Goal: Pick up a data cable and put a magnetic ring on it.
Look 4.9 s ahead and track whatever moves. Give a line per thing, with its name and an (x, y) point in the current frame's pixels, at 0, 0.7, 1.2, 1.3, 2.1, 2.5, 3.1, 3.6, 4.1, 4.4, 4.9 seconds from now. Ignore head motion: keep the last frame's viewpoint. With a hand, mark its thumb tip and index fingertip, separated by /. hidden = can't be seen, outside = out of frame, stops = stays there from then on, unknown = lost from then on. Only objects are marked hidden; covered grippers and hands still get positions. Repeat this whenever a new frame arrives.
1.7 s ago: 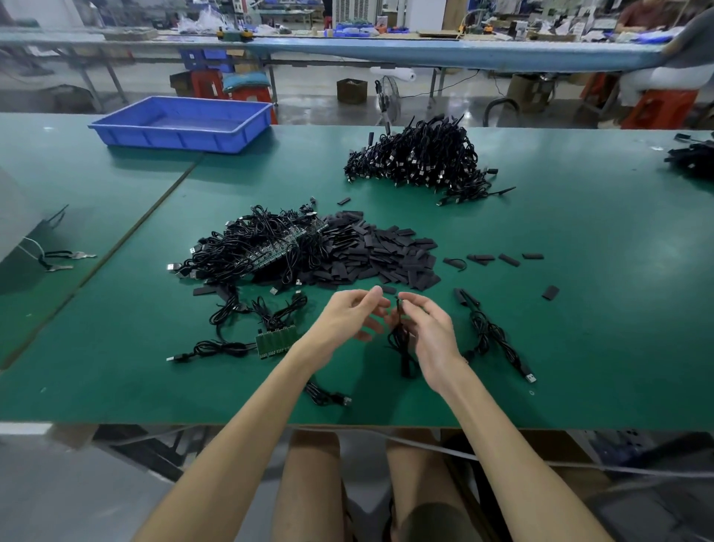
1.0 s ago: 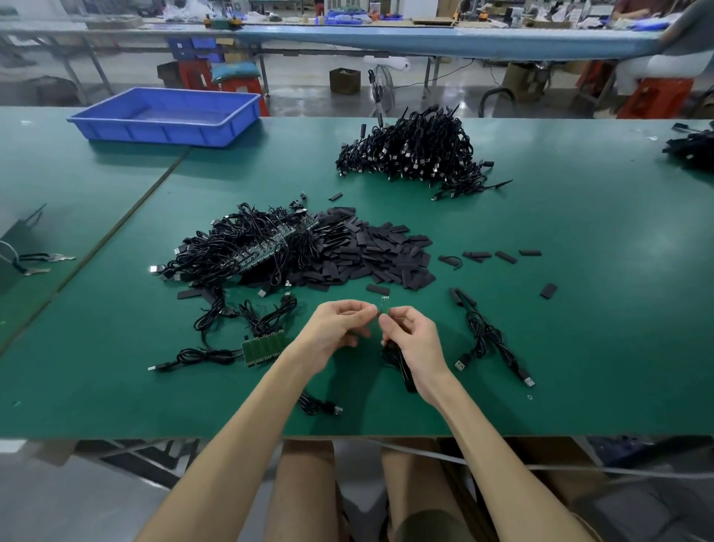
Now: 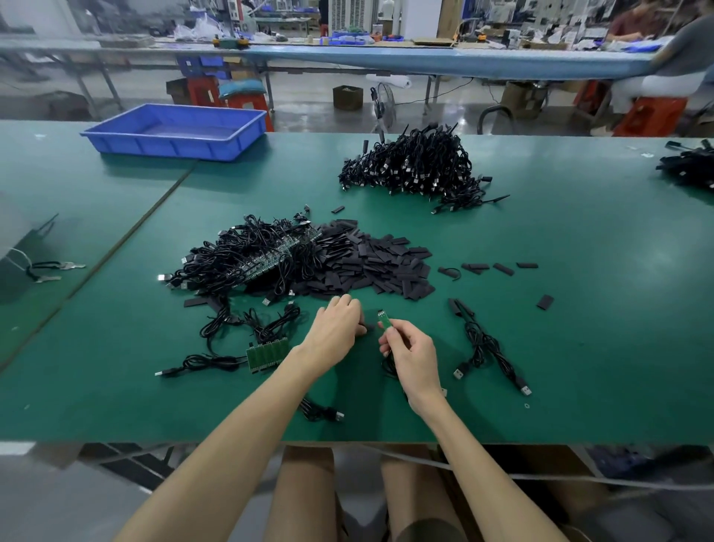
black magnetic ring sleeve: (366, 326) (358, 325) (364, 326) (362, 326) (360, 331) (361, 333) (366, 339) stops
left hand: (363, 323)/(357, 317) (359, 327)/(362, 316) (356, 329)/(359, 320) (354, 328)/(357, 319) (338, 337)/(359, 324) (344, 335)/(361, 327) (361, 342)/(367, 331) (363, 343)/(370, 338) (364, 340)/(371, 342) (357, 340)/(365, 338) (357, 341)/(366, 338)
right hand: (390, 330)/(382, 325) (388, 328)/(376, 334) (386, 332)/(378, 327) (386, 333)/(377, 328) (382, 335)/(374, 335) (379, 338)/(372, 337) (382, 334)/(379, 341) (379, 334)/(379, 344) (378, 331)/(378, 344) (379, 334)/(377, 343) (376, 337)/(376, 344)

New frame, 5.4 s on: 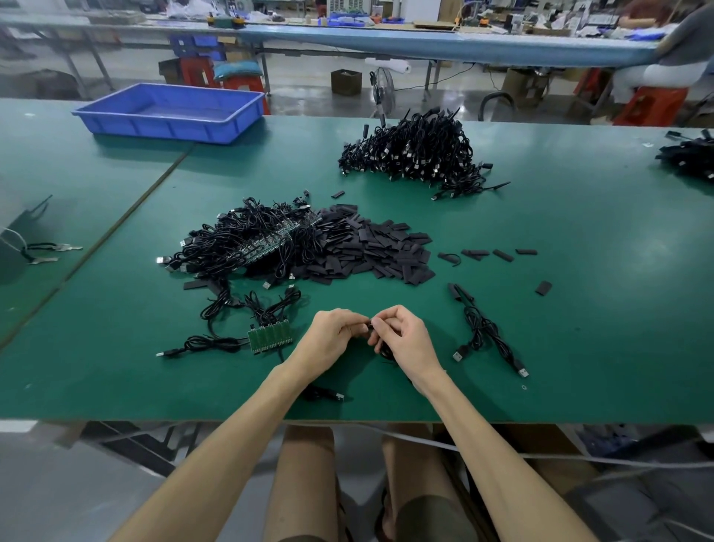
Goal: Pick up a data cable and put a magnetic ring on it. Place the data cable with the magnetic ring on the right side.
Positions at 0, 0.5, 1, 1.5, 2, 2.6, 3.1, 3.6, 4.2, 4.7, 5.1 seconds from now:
black coiled USB cable: (386, 351) (395, 348) (397, 347) (395, 347) (395, 347) (406, 343) (453, 336) (455, 322) stops
black magnetic ring sleeve: (368, 325) (371, 318) (371, 316) (371, 314) (372, 318) (382, 309) (454, 289) (470, 294) stops
green circuit board panel with cables: (270, 336) (270, 336) (270, 336) (270, 336) (270, 336) (270, 336) (268, 334) (302, 333) (330, 345) stops
black coiled USB cable: (316, 392) (316, 392) (316, 392) (316, 392) (316, 392) (316, 392) (292, 393) (305, 402) (317, 415) stops
left hand: (360, 324)/(369, 322) (359, 313)/(368, 309) (359, 315)/(368, 311) (358, 308)/(362, 307) (359, 315)/(363, 314) (338, 304)/(346, 297) (292, 332)/(272, 311) (313, 337)/(309, 322) (339, 340)/(335, 333) stops
right hand: (375, 320)/(376, 327) (386, 314)/(383, 319) (388, 314)/(384, 318) (387, 314)/(383, 319) (386, 316)/(382, 322) (398, 309)/(394, 313) (455, 310)/(459, 283) (384, 328)/(386, 303) (345, 348)/(351, 347) stops

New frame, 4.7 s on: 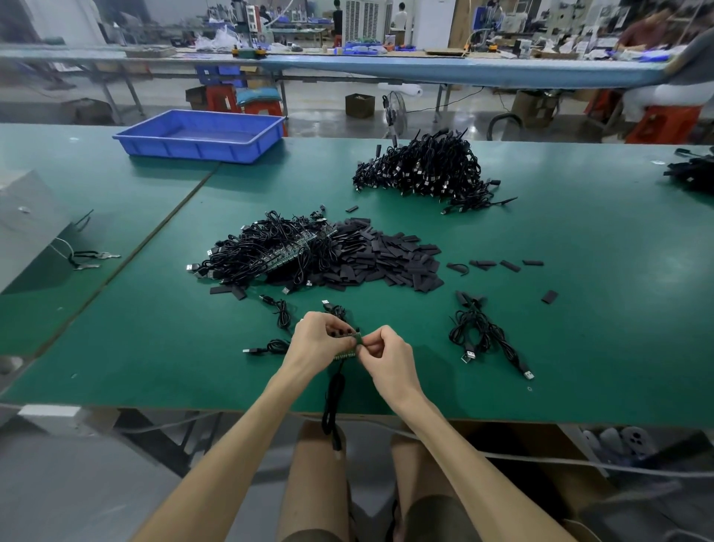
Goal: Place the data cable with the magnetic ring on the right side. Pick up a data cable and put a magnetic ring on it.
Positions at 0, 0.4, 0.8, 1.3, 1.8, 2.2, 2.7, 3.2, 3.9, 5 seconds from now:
green circuit board panel with cables: (345, 344) (346, 345) (319, 338) (285, 336) stops
black coiled USB cable: (337, 313) (337, 314) (351, 330) (375, 305) (366, 344) (388, 356) (394, 345) (394, 320) (395, 327) (403, 364)
black magnetic ring sleeve: hidden hidden hidden hidden hidden hidden hidden hidden (359, 286) (373, 323)
black coiled USB cable: (332, 402) (334, 404) (327, 393) (311, 390) stops
left hand: (356, 341)/(351, 335) (356, 342)/(353, 337) (325, 330)/(325, 325) (361, 313)/(362, 291) (386, 324)/(382, 323) (388, 314)/(386, 317) (381, 306)/(383, 313) (391, 299)/(391, 303) (355, 277)/(354, 276) (369, 332)/(370, 323)
right hand: (359, 348)/(364, 347) (361, 349)/(365, 349) (379, 331)/(381, 329) (393, 303)/(391, 300) (392, 310)/(387, 303) (378, 318)/(367, 318) (378, 316)/(376, 327) (393, 305)/(389, 327) (395, 313)/(396, 333) (392, 331)/(386, 347)

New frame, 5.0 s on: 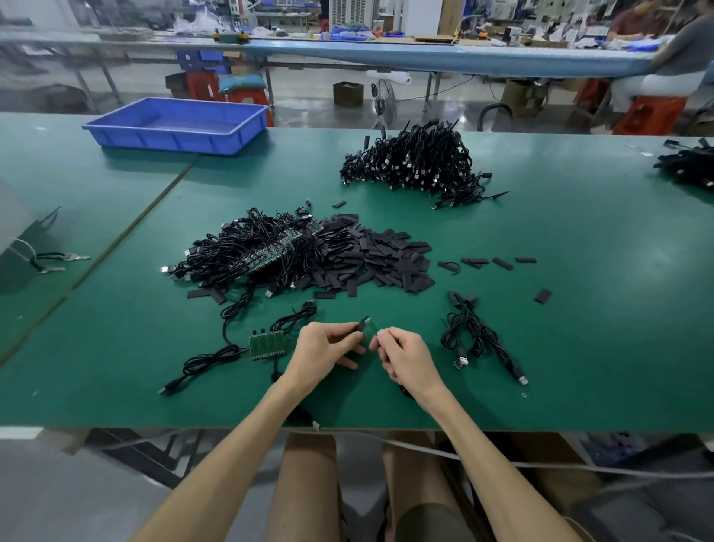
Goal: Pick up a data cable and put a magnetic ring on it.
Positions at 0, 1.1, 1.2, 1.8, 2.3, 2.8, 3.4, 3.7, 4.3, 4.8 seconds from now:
black coiled USB cable: (393, 371) (401, 384) (401, 385) (405, 390) (406, 390) (406, 388) (401, 384) (401, 385) (405, 385) (407, 381)
black magnetic ring sleeve: (360, 326) (355, 337) (355, 336) (354, 334) (360, 339) (365, 341) (361, 341) stops
left hand: (357, 337)/(357, 327) (324, 342)/(353, 330) (329, 341)/(353, 329) (335, 340)/(352, 326) (345, 344)/(363, 333) (352, 345)/(365, 334) (352, 336)/(360, 344) (356, 341)/(362, 347) stops
right hand: (381, 336)/(374, 353) (377, 340)/(388, 360) (376, 341)/(385, 361) (374, 345)/(383, 363) (371, 344)/(380, 363) (370, 334)/(373, 363) (371, 326)/(371, 363) (367, 326)/(372, 363) (360, 332)/(366, 367) (356, 334)/(363, 368)

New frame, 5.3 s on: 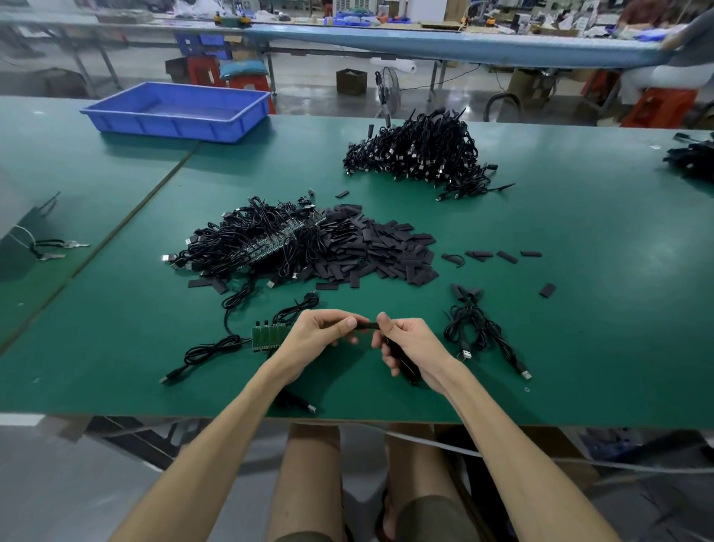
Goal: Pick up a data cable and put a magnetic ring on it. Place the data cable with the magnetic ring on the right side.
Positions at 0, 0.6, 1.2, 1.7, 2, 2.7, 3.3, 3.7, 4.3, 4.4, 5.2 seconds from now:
black coiled USB cable: (406, 367) (408, 367) (409, 376) (407, 376) (408, 374) (407, 372) (404, 372) (406, 369) (407, 371) (407, 371) (448, 317)
black magnetic ring sleeve: (366, 325) (367, 329) (366, 337) (367, 336) (366, 336) (368, 336) (367, 336) (363, 329) (361, 336) (362, 334) (429, 302)
left hand: (355, 319)/(365, 318) (361, 324)/(370, 322) (364, 337)/(368, 335) (363, 337)/(367, 334) (363, 337)/(368, 335) (362, 336)/(366, 332) (363, 338)/(365, 334) (352, 327)/(363, 319) (354, 332)/(364, 327) (353, 328)/(364, 325) (293, 338)/(280, 328)
right hand: (375, 313)/(376, 347) (370, 318)/(373, 350) (362, 334)/(369, 359) (364, 327)/(371, 358) (363, 330)/(373, 359) (370, 335)/(364, 354) (369, 334)/(370, 357) (376, 327)/(373, 350) (372, 334)/(375, 356) (373, 333)/(375, 355) (435, 316)/(448, 286)

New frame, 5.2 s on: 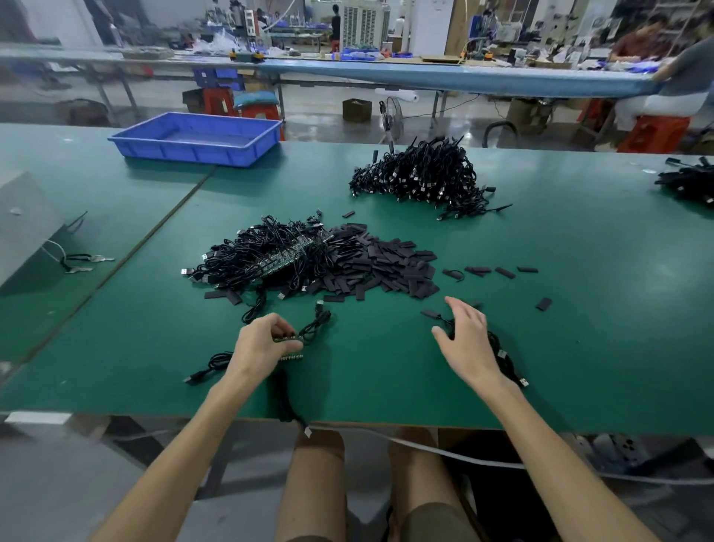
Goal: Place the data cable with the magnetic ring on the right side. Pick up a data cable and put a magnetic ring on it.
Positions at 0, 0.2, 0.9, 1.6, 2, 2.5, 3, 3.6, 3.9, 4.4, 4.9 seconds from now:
green circuit board panel with cables: (289, 348) (311, 342) (339, 357) (345, 355) (337, 349) (265, 339) (269, 346) stops
black coiled USB cable: (448, 327) (474, 336) stops
black coiled USB cable: (280, 394) (291, 394) (300, 401) (305, 405) (305, 408) (366, 356) (405, 384) (403, 386) (398, 387) (400, 393) (399, 393)
left hand: (302, 346)/(291, 337) (326, 342)/(317, 336) (343, 356)/(343, 350) (345, 352)/(345, 347) (342, 345)/(340, 341) (274, 341)/(275, 328) (375, 314)/(377, 315) (376, 316)/(383, 336) (379, 324)/(378, 338) (360, 284)/(361, 296) (354, 290)/(348, 291)
right hand: (436, 327)/(449, 299) (382, 343)/(382, 324) (347, 358)/(349, 355) (355, 357)/(354, 353) (358, 349)/(361, 349) (408, 311)/(403, 309) (383, 327)/(383, 336) (382, 335)/(384, 334) (374, 332)/(384, 332) (383, 337)/(380, 341) (380, 335)/(377, 341)

